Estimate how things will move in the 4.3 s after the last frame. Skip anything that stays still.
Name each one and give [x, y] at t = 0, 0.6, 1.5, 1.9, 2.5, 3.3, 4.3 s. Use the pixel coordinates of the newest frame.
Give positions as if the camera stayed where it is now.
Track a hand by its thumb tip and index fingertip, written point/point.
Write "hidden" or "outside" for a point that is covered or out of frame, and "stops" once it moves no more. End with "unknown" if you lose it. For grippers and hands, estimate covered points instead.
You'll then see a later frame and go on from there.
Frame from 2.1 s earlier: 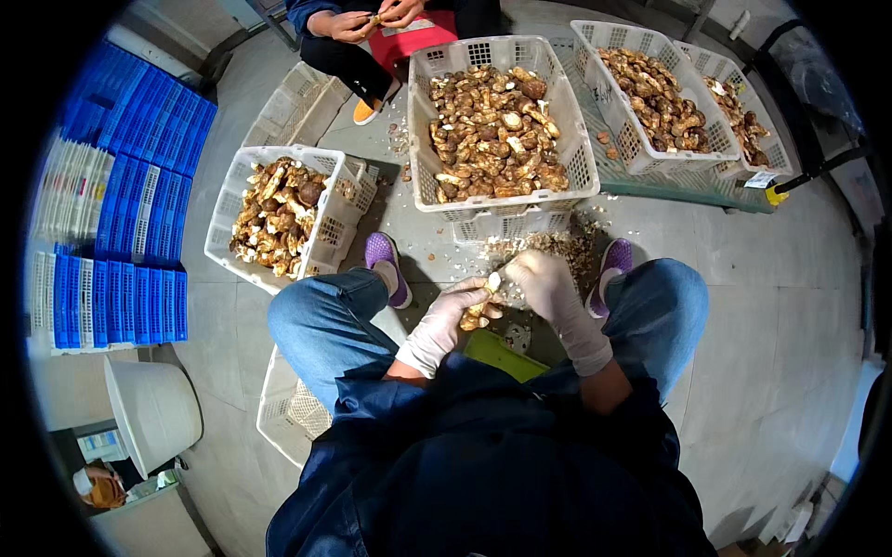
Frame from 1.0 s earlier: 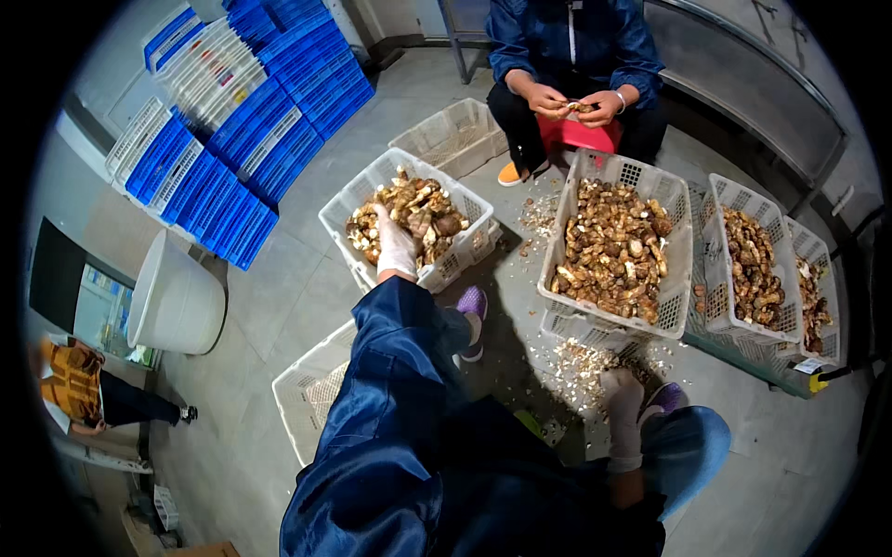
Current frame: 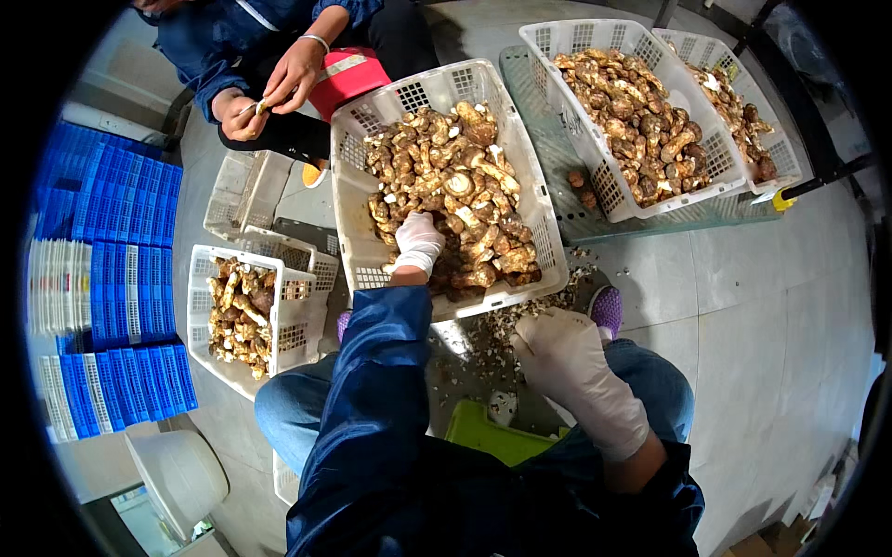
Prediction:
brown mushroom with pale stem: hidden [441, 370] [443, 413] [440, 415] [443, 428] [448, 406] [442, 414]
left hand: [438, 236]/[428, 227] [418, 364]/[437, 347] [458, 427]/[456, 409] [453, 427]/[452, 409] [447, 421]/[451, 410] [452, 413]/[456, 396] [433, 404]/[451, 398]
right hand: [519, 342]/[533, 342] [481, 358]/[492, 351] [459, 410]/[464, 410] [458, 399]/[469, 400] [474, 383]/[483, 382] [453, 406]/[460, 397] [455, 399]/[462, 393]

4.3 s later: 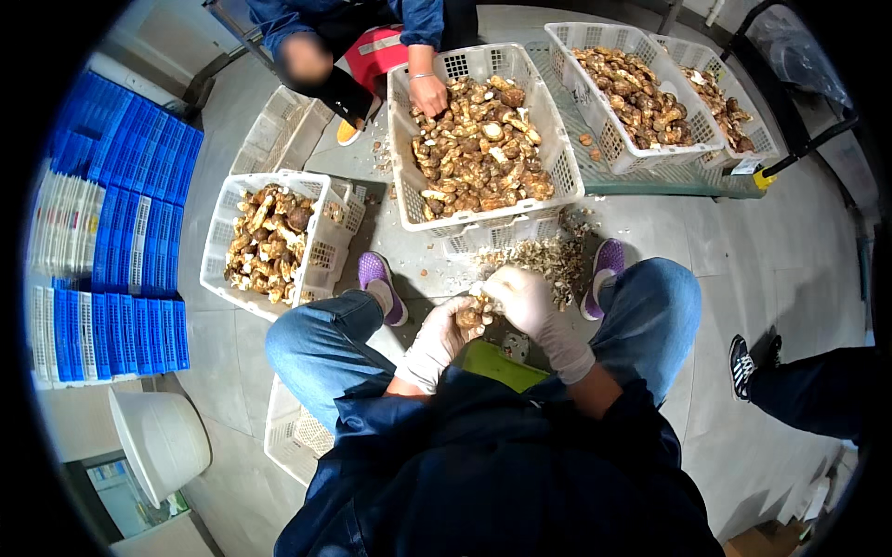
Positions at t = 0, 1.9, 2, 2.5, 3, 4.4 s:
brown mushroom with pale stem: hidden hidden [461, 159] [479, 286] [473, 309] [481, 303]
small flat scraping blade: [482, 288] [523, 256] [522, 257] [492, 283] [478, 289] [507, 275]
left hand: [467, 298]/[483, 297] [470, 177]/[463, 171] [469, 165]/[457, 158] [487, 292]/[482, 267] [468, 295]/[481, 290] [482, 304]/[490, 298]
right hand: [492, 282]/[497, 282] [536, 249]/[528, 262] [536, 250]/[527, 262] [508, 270]/[511, 271] [503, 275]/[505, 282] [511, 273]/[515, 280]

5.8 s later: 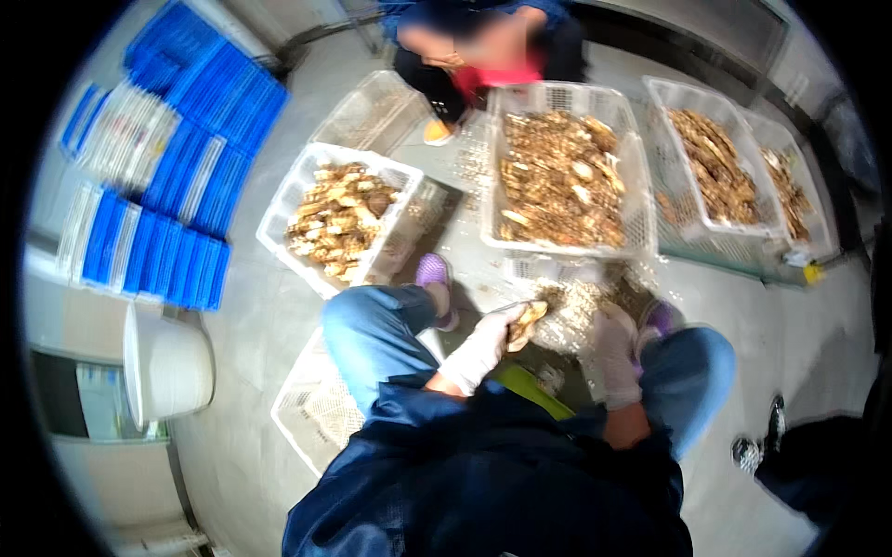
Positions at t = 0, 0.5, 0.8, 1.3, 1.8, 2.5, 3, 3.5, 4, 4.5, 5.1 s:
brown mushroom with pale stem: hidden hidden hidden hidden hidden [543, 186] [544, 306] [530, 307] [548, 297] [551, 314] [526, 341]
small flat scraping blade: hidden hidden hidden hidden hidden hidden hidden hidden hidden [606, 298] [544, 311]
left hand: [513, 299]/[528, 303] [522, 268]/[528, 281] [540, 296]/[540, 307] [515, 308]/[510, 305] [551, 209]/[551, 210] [550, 165]/[559, 169] [552, 308]/[555, 294] [532, 289]/[543, 297] [560, 311]/[561, 291] [558, 320]/[562, 301] [537, 315]/[546, 316]
right hand: [589, 310]/[591, 316] [551, 304]/[551, 293] [550, 298]/[549, 293] [597, 268]/[602, 265] [587, 318]/[587, 319] [611, 293]/[613, 288] [583, 320]/[586, 319] [601, 327]/[595, 326] [609, 316]/[600, 308] [596, 302]/[595, 307] [567, 305]/[571, 309]

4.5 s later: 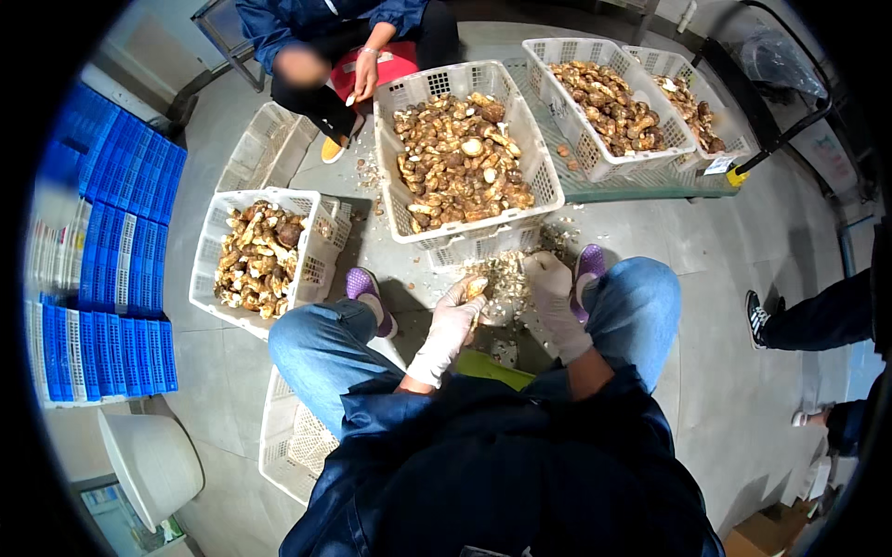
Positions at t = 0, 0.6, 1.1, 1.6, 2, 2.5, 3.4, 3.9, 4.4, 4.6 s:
brown mushroom with pale stem: [472, 295] [457, 328] [465, 330] [458, 331] [461, 331] [461, 323] [468, 317] [466, 310] hidden hidden
small flat scraping blade: [523, 263] [465, 294] [471, 291] [471, 297] [474, 291] [500, 281] hidden hidden hidden hidden
left hand: [482, 299]/[480, 279] [459, 300]/[468, 298] [465, 301]/[474, 300] [457, 305]/[472, 308] [467, 304]/[473, 297] [473, 318]/[476, 312] [468, 310]/[476, 299] [461, 295]/[465, 283] [300, 228]/[315, 224] [429, 197]/[426, 196]
right hand: [514, 270]/[514, 275] [485, 281]/[490, 284] [490, 278]/[497, 287] [491, 281]/[494, 281] [481, 294]/[481, 291] [492, 288]/[496, 292] [502, 282]/[506, 286] [524, 282]/[528, 283] [516, 235]/[520, 230] [531, 221]/[536, 220]

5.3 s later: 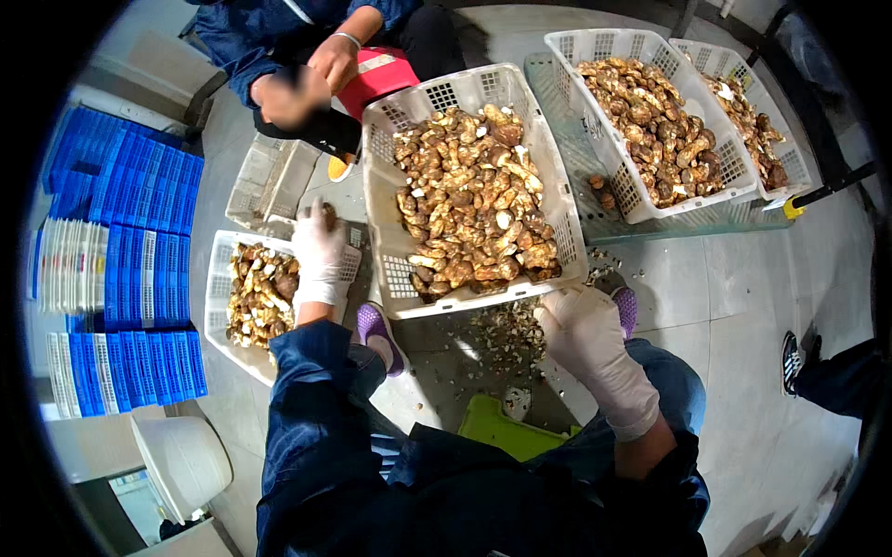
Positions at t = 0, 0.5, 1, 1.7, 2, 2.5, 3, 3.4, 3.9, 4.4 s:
brown mushroom with pale stem: hidden hidden hidden hidden [442, 280] [472, 380] [462, 401] [463, 414] [465, 410] [464, 402]
small flat scraping blade: hidden hidden hidden hidden hidden [483, 382] [500, 364] [506, 369] [514, 360] [513, 358]
left hand: [338, 223]/[320, 197] [514, 223]/[495, 201] [306, 242]/[303, 229] [482, 252]/[486, 243] [463, 300]/[468, 275] [482, 391]/[477, 360] [466, 392]/[475, 376] [461, 396]/[471, 384] [464, 396]/[471, 385] [454, 390]/[471, 386]
right hand: [543, 312]/[553, 312] [559, 303]/[566, 302] [554, 292]/[563, 293] [559, 290]/[566, 290] [555, 293]/[562, 294] [489, 385]/[490, 382] [493, 374]/[493, 372] [500, 373]/[497, 376] [499, 371]/[507, 372] [501, 376]/[499, 377]

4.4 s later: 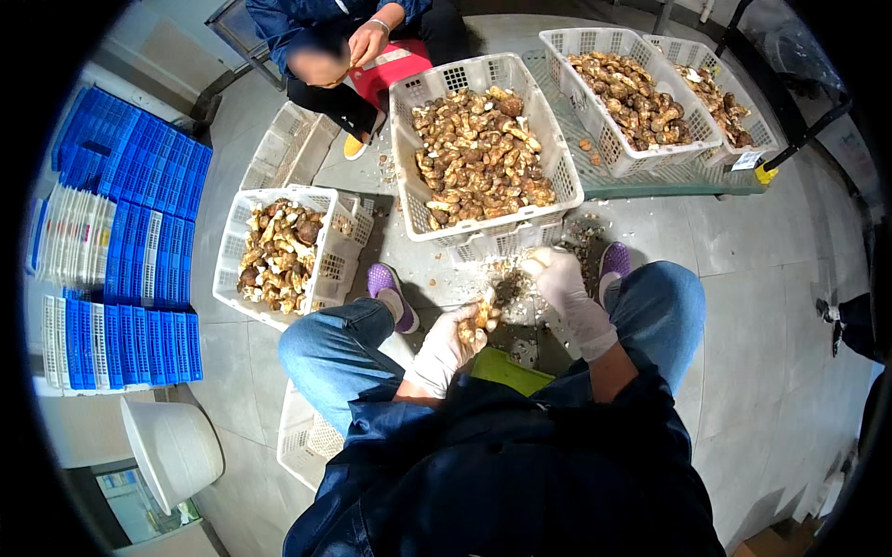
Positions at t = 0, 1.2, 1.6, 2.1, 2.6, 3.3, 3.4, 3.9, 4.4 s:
brown mushroom with pale stem: [478, 319] [477, 334] [267, 262] hidden hidden hidden hidden hidden hidden
small flat scraping blade: [523, 262] hidden hidden hidden hidden hidden hidden [656, 223] [659, 229]
left hand: [468, 307]/[483, 303] [485, 329]/[490, 317] [265, 254]/[280, 241] [441, 211]/[435, 198] [447, 216]/[434, 207] [456, 288]/[462, 288] [464, 296]/[467, 296] [557, 362]/[566, 350] [562, 352]/[563, 353]
right hand: [514, 280]/[511, 282] [512, 278]/[521, 281] [535, 259]/[547, 262] [530, 224]/[539, 226] [532, 219]/[540, 219] [565, 217]/[569, 217] [575, 212]/[579, 212] [665, 223]/[663, 219] [662, 228]/[665, 225]

